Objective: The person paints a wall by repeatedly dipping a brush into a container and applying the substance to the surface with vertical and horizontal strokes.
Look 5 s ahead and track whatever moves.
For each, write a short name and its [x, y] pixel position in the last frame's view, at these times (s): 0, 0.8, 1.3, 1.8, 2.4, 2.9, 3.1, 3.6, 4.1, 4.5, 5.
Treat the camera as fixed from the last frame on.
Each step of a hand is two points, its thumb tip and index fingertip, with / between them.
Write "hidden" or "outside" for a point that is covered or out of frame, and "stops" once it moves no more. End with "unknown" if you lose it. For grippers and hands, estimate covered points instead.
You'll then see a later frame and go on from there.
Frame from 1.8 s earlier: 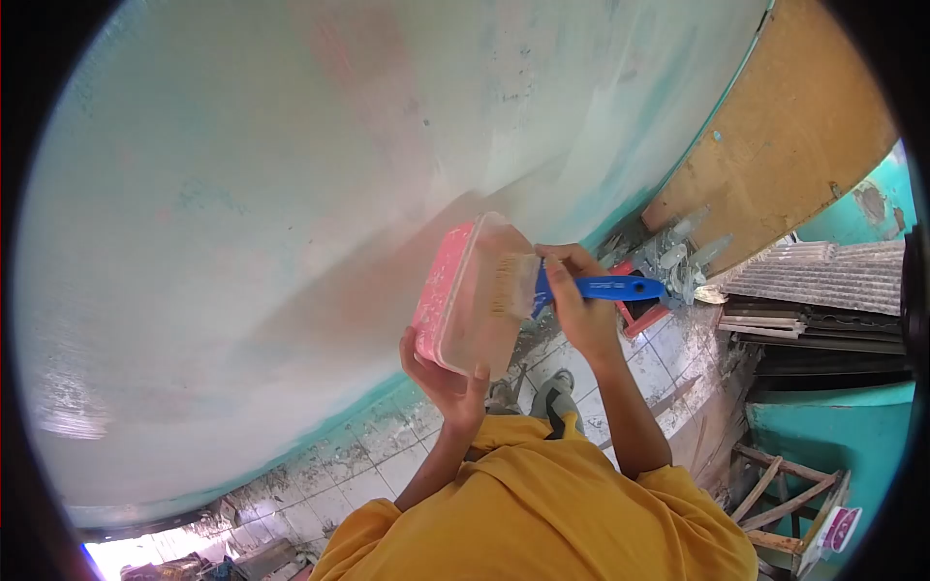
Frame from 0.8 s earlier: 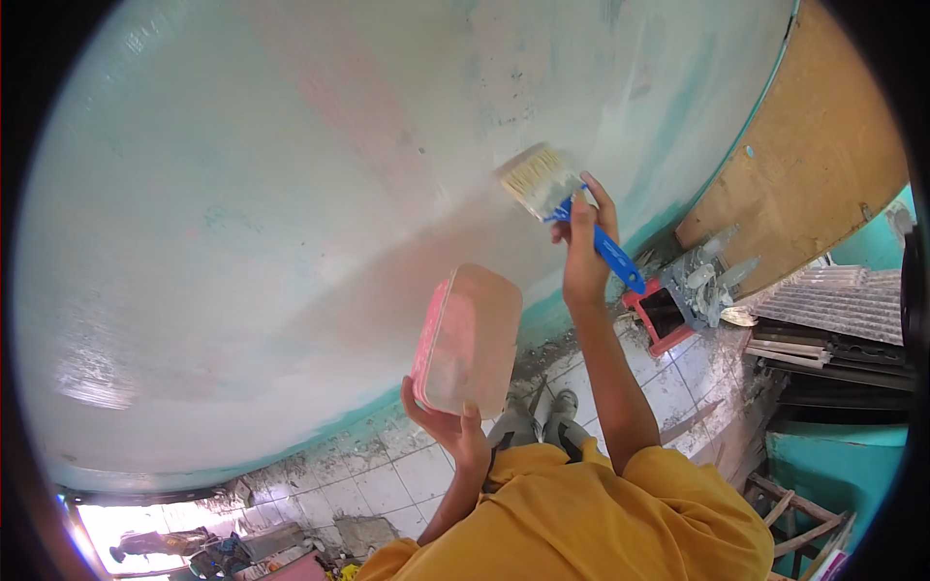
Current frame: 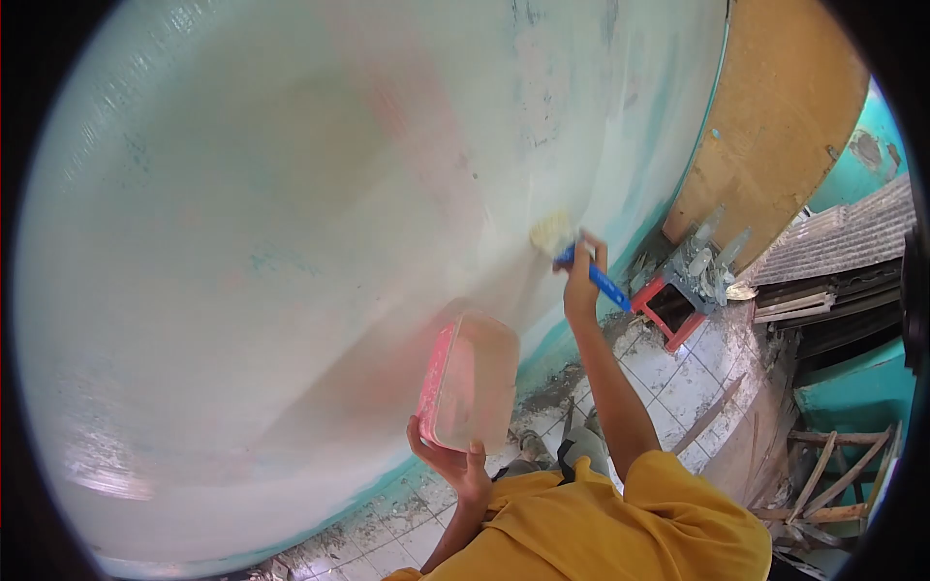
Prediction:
blue-handled paintbrush: [574, 257] [578, 243] [566, 296] [554, 303] [553, 304] [545, 279] [548, 304] [545, 312] [540, 380] [563, 385] [576, 319]
right hand: [580, 243]/[578, 233] [579, 222]/[577, 212] [566, 282]/[567, 274] [555, 288]/[556, 277] [552, 290]/[555, 280] [550, 264]/[552, 246] [548, 288]/[551, 278] [550, 297]/[552, 283] [525, 366]/[528, 354] [555, 370]/[554, 360] [575, 307]/[572, 289]

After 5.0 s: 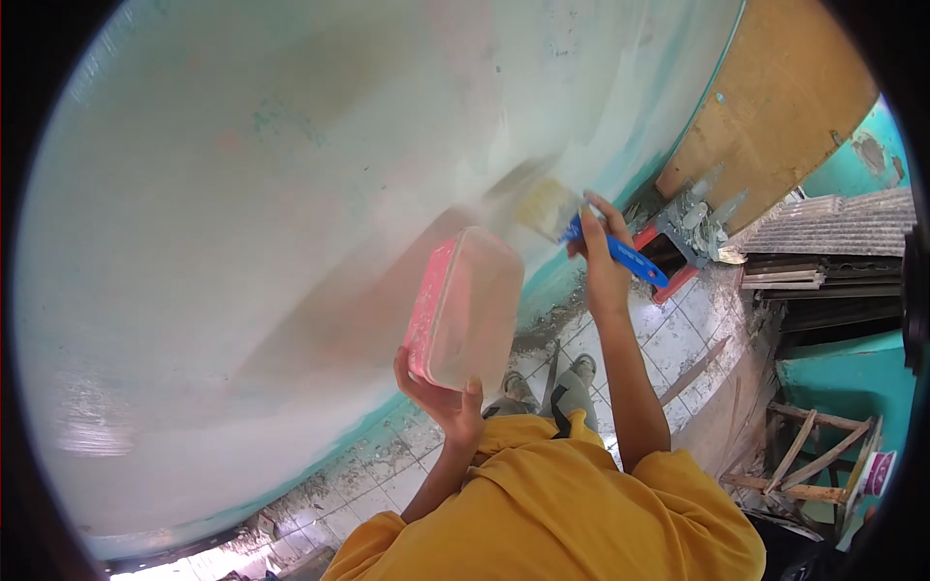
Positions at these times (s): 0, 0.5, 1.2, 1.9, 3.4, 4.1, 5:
pink plastic paint container: [466, 309] [453, 323] hidden hidden [422, 366] [392, 378] [395, 379]
blue-handled paintbrush: [584, 231] [545, 224] [538, 172] [550, 109] [527, 242] [517, 264] [497, 367]
right hand: [585, 217]/[581, 201] [545, 209]/[550, 200] [535, 149]/[541, 139] [554, 92]/[559, 78] [526, 227]/[531, 219] [517, 253]/[520, 240] [482, 352]/[483, 342]

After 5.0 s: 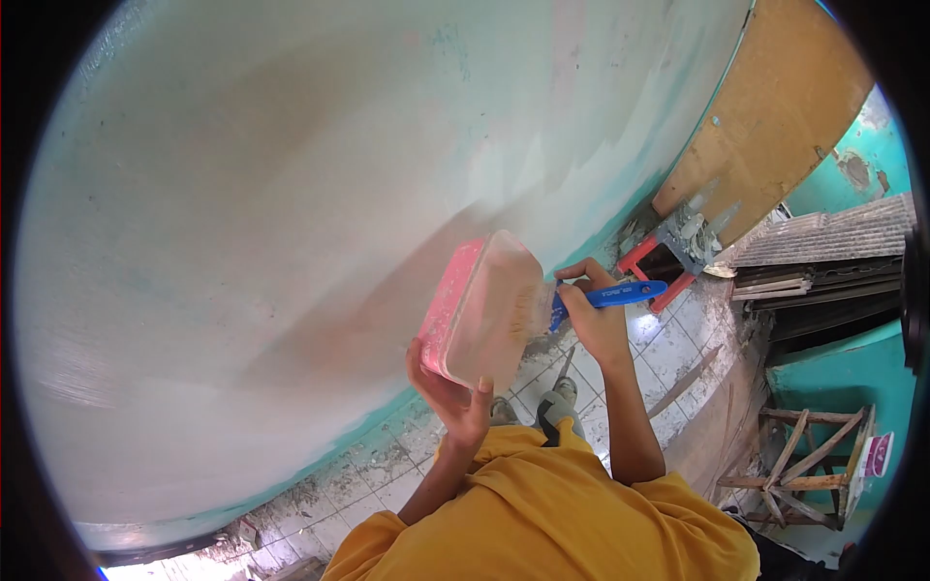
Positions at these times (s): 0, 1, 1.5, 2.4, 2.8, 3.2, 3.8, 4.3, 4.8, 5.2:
pink plastic paint container: [482, 311] [463, 325] [464, 330] [460, 327] [452, 324] [449, 325] [445, 326] [449, 323] [446, 328] [444, 333]
blue-handled paintbrush: [575, 302] [579, 158] [563, 218] [567, 135] [539, 234] [534, 239] [531, 244] [555, 293] [546, 322] [570, 266]
left hand: [492, 381]/[411, 344] [459, 383]/[395, 356] [461, 387]/[397, 361] [455, 389]/[391, 361] [451, 389]/[387, 361] unknown
right hand: [564, 287]/[561, 281] [584, 135]/[583, 130] [569, 199]/[567, 196] [580, 114]/[578, 100] [539, 213]/[544, 210] [538, 218]/[542, 212] [533, 226]/[536, 219] [548, 264]/[540, 257] [533, 303]/[532, 296] [569, 247]/[566, 235]

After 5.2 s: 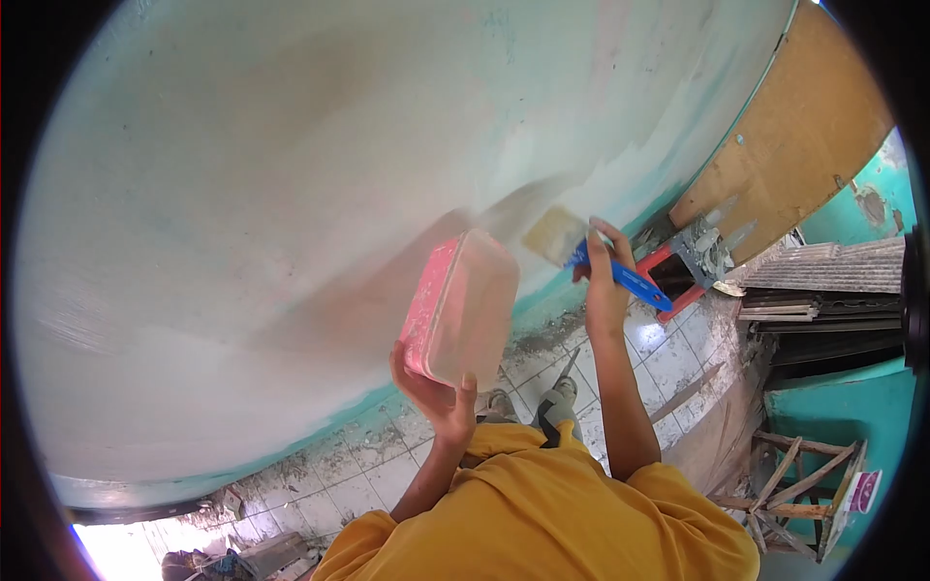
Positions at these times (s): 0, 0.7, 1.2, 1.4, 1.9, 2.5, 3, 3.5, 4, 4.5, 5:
pink plastic paint container: [459, 309] [442, 318] [438, 325] [441, 335] [450, 360] [425, 349] [395, 338] [395, 339] [399, 342] [391, 339] [383, 335]
blue-handled paintbrush: [590, 257] [548, 205] [538, 250] [550, 181] [535, 242] [534, 246] [540, 198] [544, 150] [526, 203] [520, 261] [493, 303]
left hand: [475, 376]/[394, 346] [449, 387]/[377, 360] [448, 389]/[377, 366] unknown
right hand: [591, 237]/[588, 226] [550, 181]/[554, 173] [541, 233]/[546, 227] [551, 156]/[559, 148] [537, 224]/[542, 218] [538, 229]/[544, 220] [547, 182]/[553, 171] [553, 127]/[563, 111] [521, 182]/[535, 174] [519, 244]/[529, 238] [495, 274]/[499, 249]

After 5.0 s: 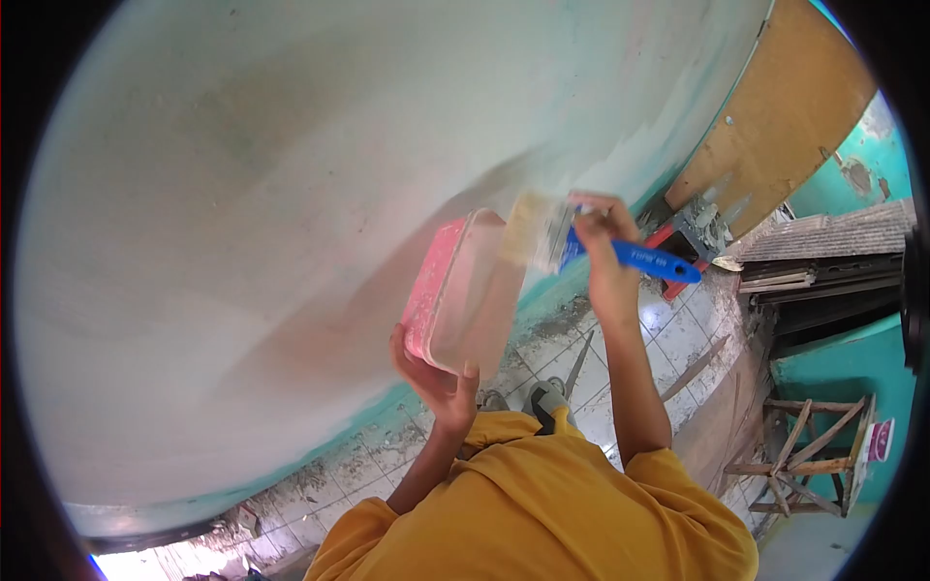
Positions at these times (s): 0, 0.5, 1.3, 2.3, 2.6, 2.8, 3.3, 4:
pink plastic paint container: [462, 293] [469, 293] [463, 304] [461, 306] [453, 309] [448, 310] [443, 313] [431, 316]
blue-handled paintbrush: [584, 244] [558, 296] [562, 209] [564, 201] [572, 153] [542, 250] [551, 183] [534, 208]
right hand: [587, 216]/[585, 196] [547, 273]/[544, 267] [567, 192]/[570, 182] [562, 183]/[568, 179] [578, 136]/[582, 126] [545, 230]/[549, 226] [561, 167]/[566, 156] [541, 191]/[551, 178]

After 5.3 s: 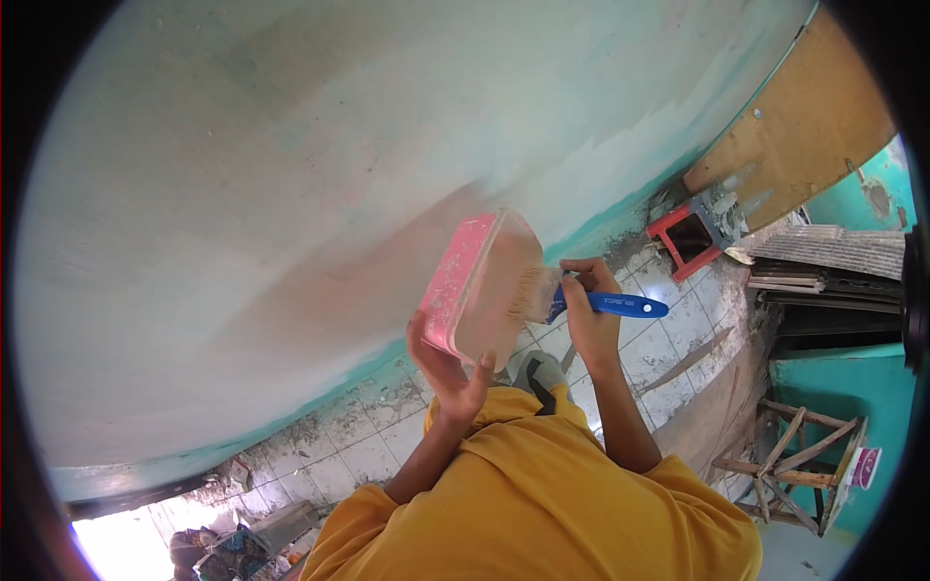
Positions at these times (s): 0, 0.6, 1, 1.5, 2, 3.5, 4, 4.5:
pink plastic paint container: [481, 289] [472, 315] [459, 333] [429, 340] [401, 346] [395, 349] [389, 348] [383, 347]
blue-handled paintbrush: [574, 299] [591, 272] [572, 222] [533, 234] [531, 216] [511, 217] [505, 252] [494, 247]
left hand: [493, 356]/[413, 315] [483, 370]/[406, 350] [468, 393]/[388, 371] unknown
right hand: [568, 277]/[566, 270] [600, 259]/[595, 250] [588, 220]/[577, 203] [546, 232]/[539, 224] [546, 220]/[539, 211] [523, 216]/[521, 202] [513, 249]/[512, 241] [507, 248]/[502, 236]

